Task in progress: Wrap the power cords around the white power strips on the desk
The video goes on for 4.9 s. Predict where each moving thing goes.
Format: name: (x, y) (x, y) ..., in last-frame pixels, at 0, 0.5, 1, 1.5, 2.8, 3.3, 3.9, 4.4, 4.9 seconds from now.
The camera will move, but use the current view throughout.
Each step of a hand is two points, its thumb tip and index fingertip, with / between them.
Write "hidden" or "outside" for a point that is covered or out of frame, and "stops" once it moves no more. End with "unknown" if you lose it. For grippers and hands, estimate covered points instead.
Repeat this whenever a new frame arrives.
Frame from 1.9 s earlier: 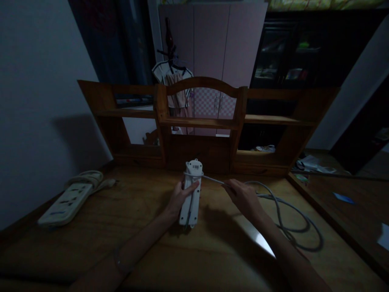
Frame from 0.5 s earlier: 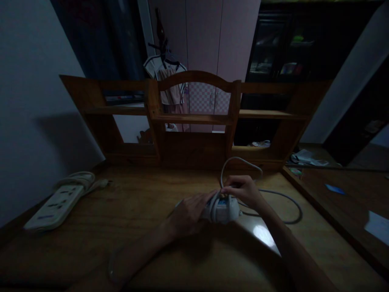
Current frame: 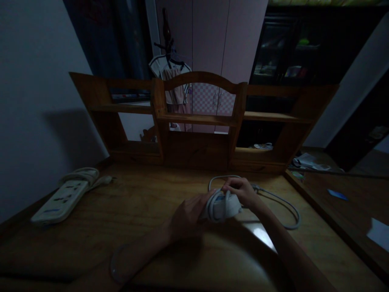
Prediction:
white power strip with grey cord: (213, 209) (186, 187) (195, 195) (201, 200) (201, 202) (198, 202) (192, 194) (188, 189) (190, 176)
left hand: (213, 220)/(215, 192) (190, 177)/(191, 173) (199, 184)/(199, 179) (209, 192)/(207, 183) (209, 193)/(205, 179) (204, 189)/(207, 187) (197, 181)/(200, 180) (194, 179)/(190, 173) (197, 182)/(187, 164)
right hand: (223, 187)/(225, 192) (225, 187)/(221, 185) (213, 190)/(213, 177) (213, 190)/(215, 181) (215, 190)/(216, 186) (223, 183)/(219, 177) (220, 187)/(218, 186) (226, 187)/(222, 184) (223, 197)/(215, 187)

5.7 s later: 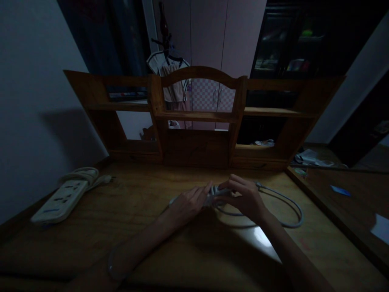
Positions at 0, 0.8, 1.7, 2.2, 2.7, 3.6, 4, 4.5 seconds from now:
white power strip with grey cord: (204, 200) (212, 215) (183, 184) (174, 179) (172, 183) (188, 189) (191, 193) (192, 193)
left hand: (207, 203)/(213, 185) (206, 219)/(216, 201) (187, 174)/(189, 172) (176, 168)/(181, 169) (177, 172)/(181, 172) (193, 180)/(196, 178) (197, 185)/(199, 180) (198, 184)/(199, 180)
right hand: (218, 198)/(221, 190) (222, 196)/(217, 196) (236, 176)/(232, 174) (284, 134)/(285, 133) (283, 165)/(279, 159) (211, 187)/(208, 185) (218, 193)/(206, 184) (215, 193)/(204, 188)

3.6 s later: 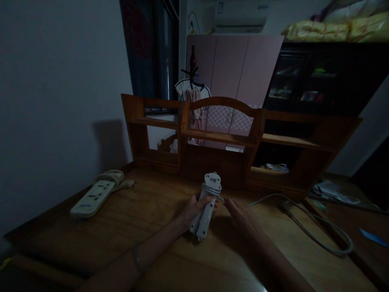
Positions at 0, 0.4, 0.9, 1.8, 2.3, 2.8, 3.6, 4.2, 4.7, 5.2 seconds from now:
white power strip with grey cord: (205, 206) (208, 210) (209, 210) (216, 205) (216, 206) (216, 208) (212, 194) (219, 199) (218, 206) (226, 221)
left hand: (212, 197)/(214, 196) (216, 203)/(216, 198) (217, 202)/(217, 199) (221, 210)/(219, 202) (224, 212)/(214, 188) (223, 210)/(213, 191) (215, 204)/(210, 184) (218, 210)/(218, 189) (223, 210)/(217, 190) (229, 234)/(231, 207)
right hand: (227, 208)/(223, 205) (234, 214)/(222, 203) (231, 215)/(221, 207) (237, 209)/(228, 199) (236, 205)/(238, 206) (236, 205)/(238, 208) (237, 207)/(236, 205) (244, 201)/(244, 200) (251, 200)/(252, 197) (244, 210)/(238, 205)

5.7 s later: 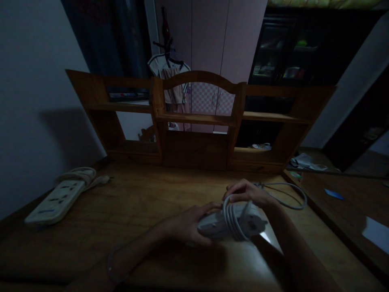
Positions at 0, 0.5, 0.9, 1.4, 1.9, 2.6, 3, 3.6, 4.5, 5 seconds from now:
white power strip with grey cord: (226, 224) (193, 184) (190, 183) (194, 183) (194, 179) (196, 180) (206, 191) (217, 213) (193, 180) (194, 183)
left hand: (215, 250)/(223, 207) (197, 183)/(198, 180) (195, 183)/(192, 173) (199, 184)/(193, 174) (199, 187)/(192, 167) (195, 190)/(194, 169) (194, 195)/(210, 183) (206, 208)/(217, 199) (200, 186)/(195, 180) (198, 187)/(198, 183)
right hand: (231, 200)/(226, 200) (217, 185)/(217, 187) (221, 183)/(220, 181) (228, 181)/(226, 177) (218, 191)/(218, 190) (218, 193)/(213, 191) (220, 196)/(226, 192) (227, 206)/(230, 198) (214, 186)/(212, 185) (220, 184)/(218, 179)

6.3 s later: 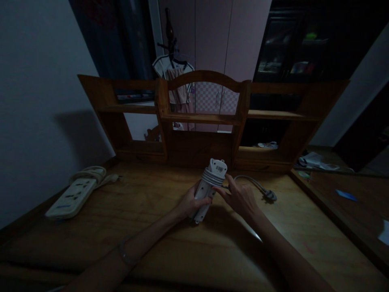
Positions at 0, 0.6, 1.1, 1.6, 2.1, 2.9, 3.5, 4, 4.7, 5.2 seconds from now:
white power strip with grey cord: (207, 191) (208, 192) (207, 191) (207, 191) (207, 191) (207, 191) (197, 182) stops
left hand: (212, 199)/(211, 186) (211, 199)/(210, 186) (211, 199)/(210, 186) (211, 199)/(211, 185) (211, 200)/(210, 186) (210, 199)/(210, 187) (203, 186)/(204, 185) stops
right hand: (217, 188)/(225, 177) (217, 188)/(224, 177) (217, 189)/(224, 177) (217, 189)/(224, 177) (217, 190)/(225, 176) (216, 189)/(226, 180) (224, 184)/(221, 184) (225, 184)/(223, 187) (222, 186)/(222, 188) (222, 186)/(220, 188)

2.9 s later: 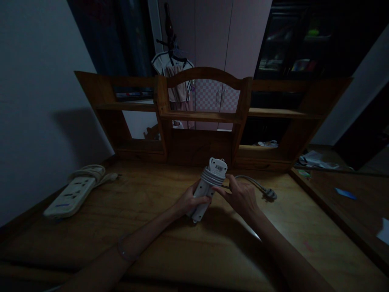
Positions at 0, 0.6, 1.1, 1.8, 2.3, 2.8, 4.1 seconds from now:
white power strip with grey cord: (207, 190) (197, 180) stops
left hand: (210, 198)/(210, 186) (203, 185)/(203, 184) (202, 185)/(203, 183) (202, 185)/(202, 183) (200, 183)/(202, 183) (198, 180)/(203, 182) (197, 181)/(203, 183)
right hand: (216, 188)/(226, 179) (224, 183)/(221, 182) (225, 182)/(223, 185) (222, 184)/(222, 187) (222, 185)/(220, 186) (222, 185)/(220, 184) (223, 185)/(220, 182)

